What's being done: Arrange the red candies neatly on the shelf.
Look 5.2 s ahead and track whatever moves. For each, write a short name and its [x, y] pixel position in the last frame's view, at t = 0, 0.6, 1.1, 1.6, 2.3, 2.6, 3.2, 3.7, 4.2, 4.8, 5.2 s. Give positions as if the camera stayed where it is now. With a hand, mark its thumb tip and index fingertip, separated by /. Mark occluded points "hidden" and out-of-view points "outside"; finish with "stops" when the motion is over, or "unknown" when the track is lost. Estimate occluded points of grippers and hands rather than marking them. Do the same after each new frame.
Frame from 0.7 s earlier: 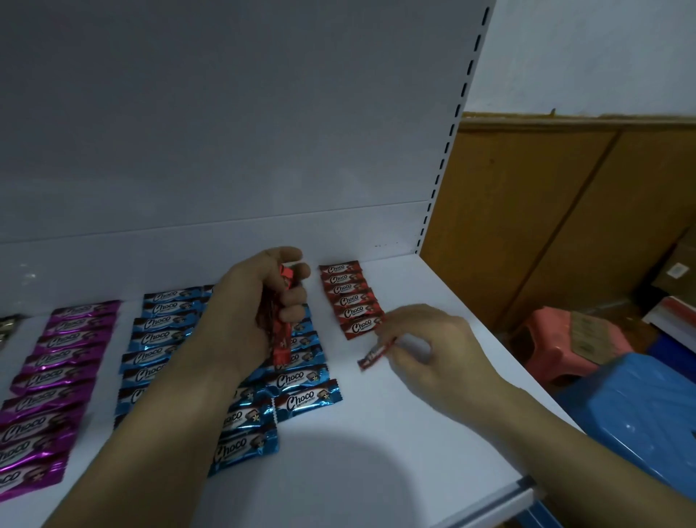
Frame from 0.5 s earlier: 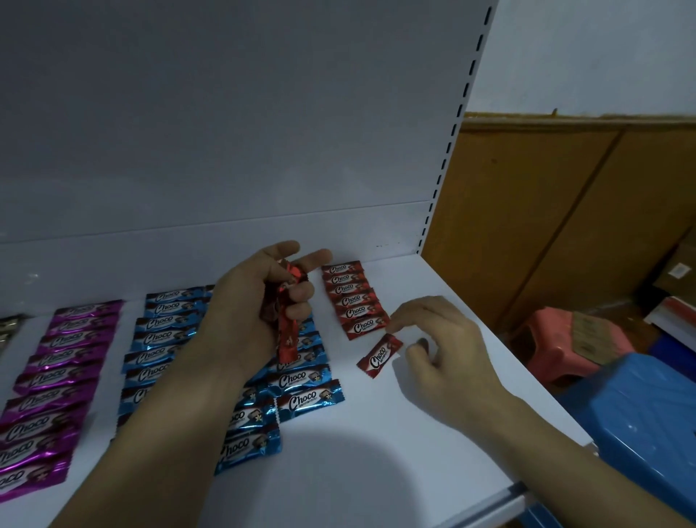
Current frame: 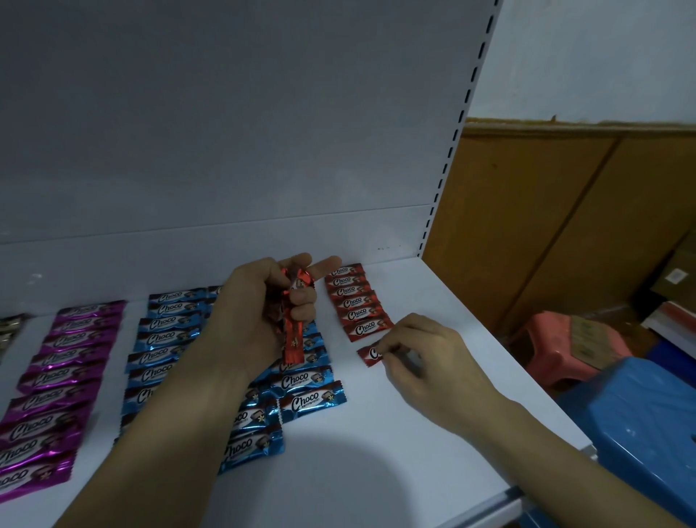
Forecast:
bunch of red candies: [294, 314] [307, 307] [299, 298] [321, 294] [319, 285] [343, 295] [328, 323] [335, 298] [325, 303] [328, 298] hidden
red Choco candy: hidden hidden [376, 326] [390, 382] [380, 359] [387, 356] stops
red Choco candy: hidden hidden hidden hidden hidden hidden [422, 374] [400, 403] [389, 377] [396, 373] [396, 373]
red Choco candy: hidden hidden hidden hidden hidden hidden hidden hidden hidden [392, 300] [447, 357]
left hand: [293, 288]/[310, 266] [308, 290]/[310, 258] [303, 268]/[313, 250] [324, 290]/[335, 250] [328, 275]/[336, 266] [344, 286]/[350, 282] [327, 319]/[354, 271] [336, 278]/[340, 257] [331, 285]/[336, 272] [367, 302]/[367, 298] [325, 290]/[338, 272]
right hand: [384, 356]/[378, 350] [354, 352]/[349, 314] [400, 332]/[402, 326] [405, 383]/[396, 379] [395, 393]/[377, 361] [389, 297]/[389, 291] [413, 386]/[408, 368] [416, 405]/[408, 396] [408, 406]/[392, 375] [401, 308]/[407, 285] [443, 369]/[432, 358]

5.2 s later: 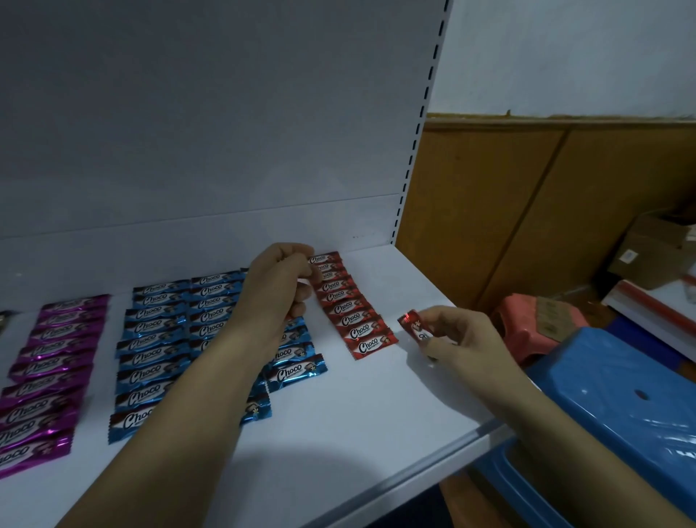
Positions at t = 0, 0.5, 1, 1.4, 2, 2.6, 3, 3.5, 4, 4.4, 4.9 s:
red Choco candy: [416, 328] [394, 368] [377, 364] [382, 361] stops
red Choco candy: hidden hidden hidden [319, 278] [393, 347] [393, 382] stops
left hand: [305, 273]/[315, 256] [296, 286]/[314, 260] [295, 295]/[315, 254] [323, 280]/[331, 266] [330, 280]/[338, 287] [329, 292]/[331, 279] [328, 295]/[327, 281] [299, 295]/[302, 272] [283, 290]/[290, 281] [284, 289]/[290, 266] [279, 286]/[284, 257]
right hand: [414, 338]/[403, 329] [398, 360]/[400, 349] [393, 384]/[380, 360] [396, 322]/[390, 311] [411, 327]/[407, 327] [408, 388]/[399, 377] [405, 389]/[395, 376] [372, 260]/[355, 248] [362, 267]/[340, 253] [360, 267]/[341, 246] [352, 270]/[340, 251]

